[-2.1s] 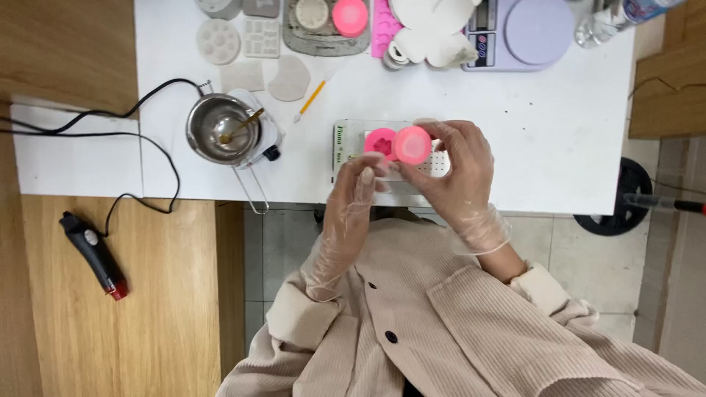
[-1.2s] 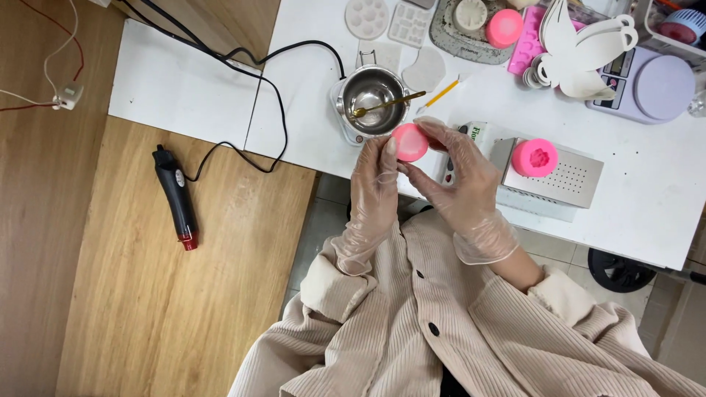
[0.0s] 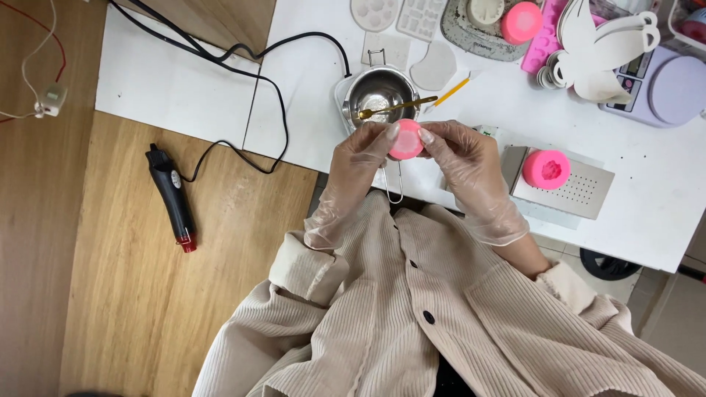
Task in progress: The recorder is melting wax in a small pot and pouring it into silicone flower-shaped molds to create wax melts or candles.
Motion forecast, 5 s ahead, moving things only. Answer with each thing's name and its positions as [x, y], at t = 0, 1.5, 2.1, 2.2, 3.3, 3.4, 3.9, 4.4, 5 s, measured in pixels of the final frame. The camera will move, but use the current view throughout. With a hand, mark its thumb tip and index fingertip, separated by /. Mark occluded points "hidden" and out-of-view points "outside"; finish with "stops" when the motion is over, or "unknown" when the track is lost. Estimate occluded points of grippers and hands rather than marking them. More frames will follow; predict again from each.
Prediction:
small round pink silicone mold: [405, 139] [391, 127] [388, 121] [388, 119] [393, 127] stops
left hand: [393, 131]/[399, 135] [379, 125]/[379, 142] [376, 124]/[381, 137] [377, 122]/[383, 137] [383, 129]/[380, 142] [381, 126]/[378, 142] [381, 129]/[380, 139] [389, 134]/[382, 136] [377, 127]/[381, 142]
right hand: [425, 137]/[417, 132] [407, 145]/[423, 99] [390, 136]/[418, 93] [390, 133]/[418, 91] [394, 128]/[419, 92] [399, 125]/[424, 91] [393, 139]/[408, 108] [396, 136]/[408, 110] [413, 124]/[411, 110]

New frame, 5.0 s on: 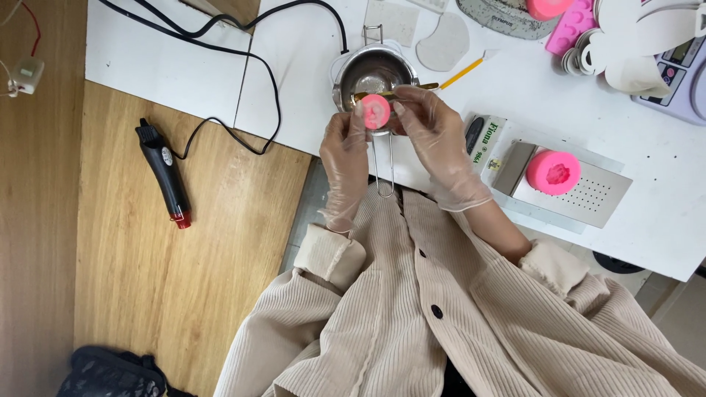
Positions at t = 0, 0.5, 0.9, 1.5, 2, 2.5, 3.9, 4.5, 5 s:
small round pink silicone mold: [374, 111] [381, 112] [384, 111] [392, 117] [386, 117] [394, 127] [365, 88] [363, 94] [367, 93]
left hand: [360, 110]/[366, 126] [361, 104]/[374, 110] [359, 103]/[378, 106] [373, 108]/[387, 112] [368, 106]/[380, 120] [381, 117]/[385, 122] [344, 90]/[336, 81] [371, 112]/[364, 95] [374, 105]/[369, 92]
right hand: [397, 108]/[398, 92] [398, 116]/[392, 110] [405, 115]/[395, 109] [409, 118]/[401, 116] [414, 111]/[401, 109] [413, 126]/[408, 119] [383, 98]/[381, 82] [385, 108]/[373, 91] [390, 106]/[374, 85]

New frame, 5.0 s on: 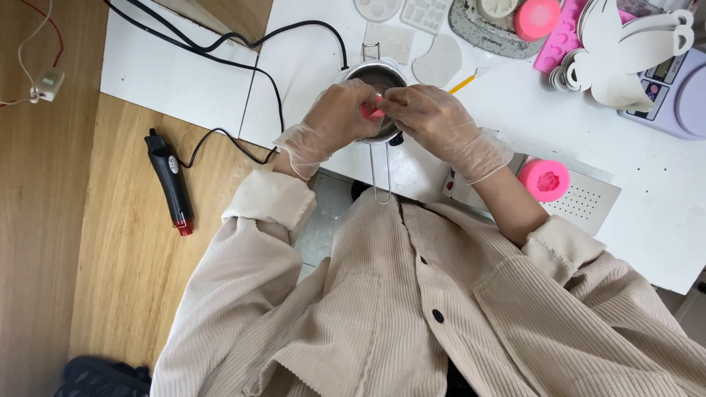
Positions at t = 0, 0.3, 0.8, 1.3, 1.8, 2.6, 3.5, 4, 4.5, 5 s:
small round pink silicone mold: [373, 110] [366, 109] [366, 105] [354, 108] [342, 100] [352, 96] [349, 109] [354, 109] stops
thin gold spoon: [397, 104] [398, 102] [409, 104] [393, 110] [396, 96] [398, 112] [410, 110] [401, 120] [403, 114] [409, 117]
left hand: [379, 121]/[375, 109] [371, 117]/[366, 112] [371, 113]/[361, 107] [360, 111]/[351, 104] [345, 104]/[337, 96] [352, 98]/[346, 92] [350, 103]/[345, 112] [354, 102]/[351, 108] stops
right hand: [394, 121]/[379, 102] [408, 109]/[402, 89] [408, 123]/[406, 106] [410, 108]/[411, 82] [410, 99]/[406, 91] [424, 121]/[421, 117] [435, 121]/[432, 113] [424, 132]/[421, 121] [426, 127]/[426, 119] [428, 128]/[428, 123]

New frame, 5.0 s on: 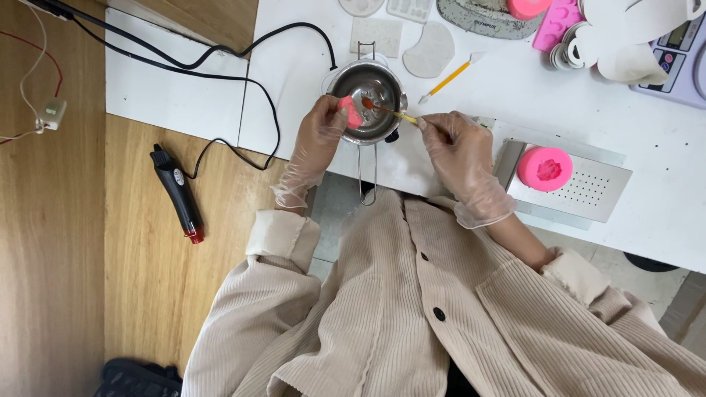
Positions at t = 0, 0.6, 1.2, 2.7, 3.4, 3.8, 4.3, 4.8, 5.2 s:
left hand: [348, 108]/[346, 111] [347, 107]/[346, 112] [343, 108]/[349, 113] [347, 108]/[347, 113] [356, 115]/[357, 110] [353, 117]/[353, 111] [355, 114]/[353, 107] [359, 117]/[358, 111] [362, 120]/[361, 116]

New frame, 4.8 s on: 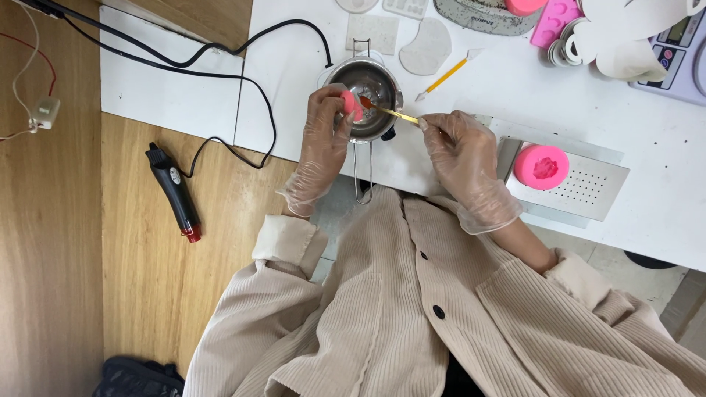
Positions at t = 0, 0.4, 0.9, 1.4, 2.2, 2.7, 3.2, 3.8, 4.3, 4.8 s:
small round pink silicone mold: [351, 106] [354, 106] [346, 103] [341, 99] [337, 99] [339, 100] [341, 102] [343, 103] [346, 102] [286, 85]
thin gold spoon: [403, 116] [403, 115] [406, 116] [396, 123] [400, 129] [399, 126] [404, 123] [402, 118] [405, 118] [388, 113]
left hand: [354, 113]/[353, 107] [358, 116]/[356, 112] [348, 108]/[346, 103] [345, 100]/[340, 98] [327, 93]/[335, 100] [329, 93]/[338, 99] [330, 99]/[339, 99] [334, 106]/[339, 105] [340, 108]/[343, 103] [280, 86]/[284, 89]
right hand: [426, 127]/[426, 121] [423, 127]/[424, 121] [428, 129]/[426, 121] [420, 135]/[418, 125] [423, 141]/[423, 130] [420, 135]/[421, 127] [424, 133]/[423, 125] [426, 133]/[428, 121] [427, 132]/[428, 123] [413, 122]/[408, 109]

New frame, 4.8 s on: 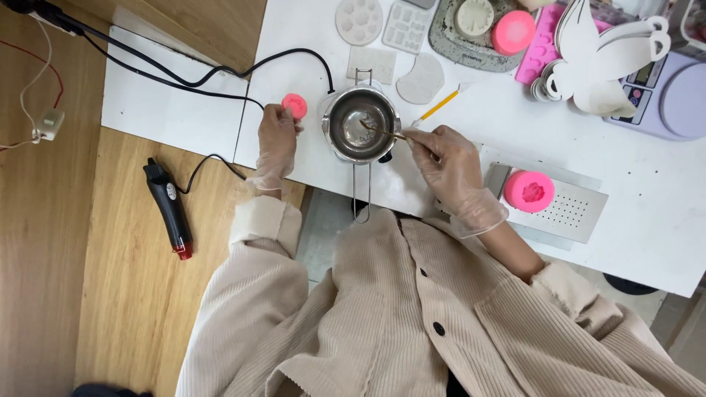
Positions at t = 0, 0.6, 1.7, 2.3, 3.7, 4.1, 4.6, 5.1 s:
small round pink silicone mold: [293, 107] [300, 89] [304, 97] stops
thin gold spoon: [393, 135] [367, 109] [392, 103] [395, 111] [383, 112] [372, 112] [382, 116] [395, 120]
steel melting pot with wire handle: [362, 124] [362, 124] [362, 124] [377, 122] stops
left hand: [289, 108]/[291, 111] [283, 87]/[290, 92] [357, 212]/[327, 211] [380, 184]/[393, 189] [367, 177]/[369, 194] [367, 179]/[368, 198] [306, 186]/[321, 196] [390, 165]/[402, 160]
right hand: [416, 144]/[411, 131] [368, 114]/[360, 103] [398, 99]/[396, 98] [394, 101]/[396, 100] [388, 99]/[389, 99] [384, 105]/[385, 103] [390, 105]/[395, 105] [404, 123]/[400, 115]

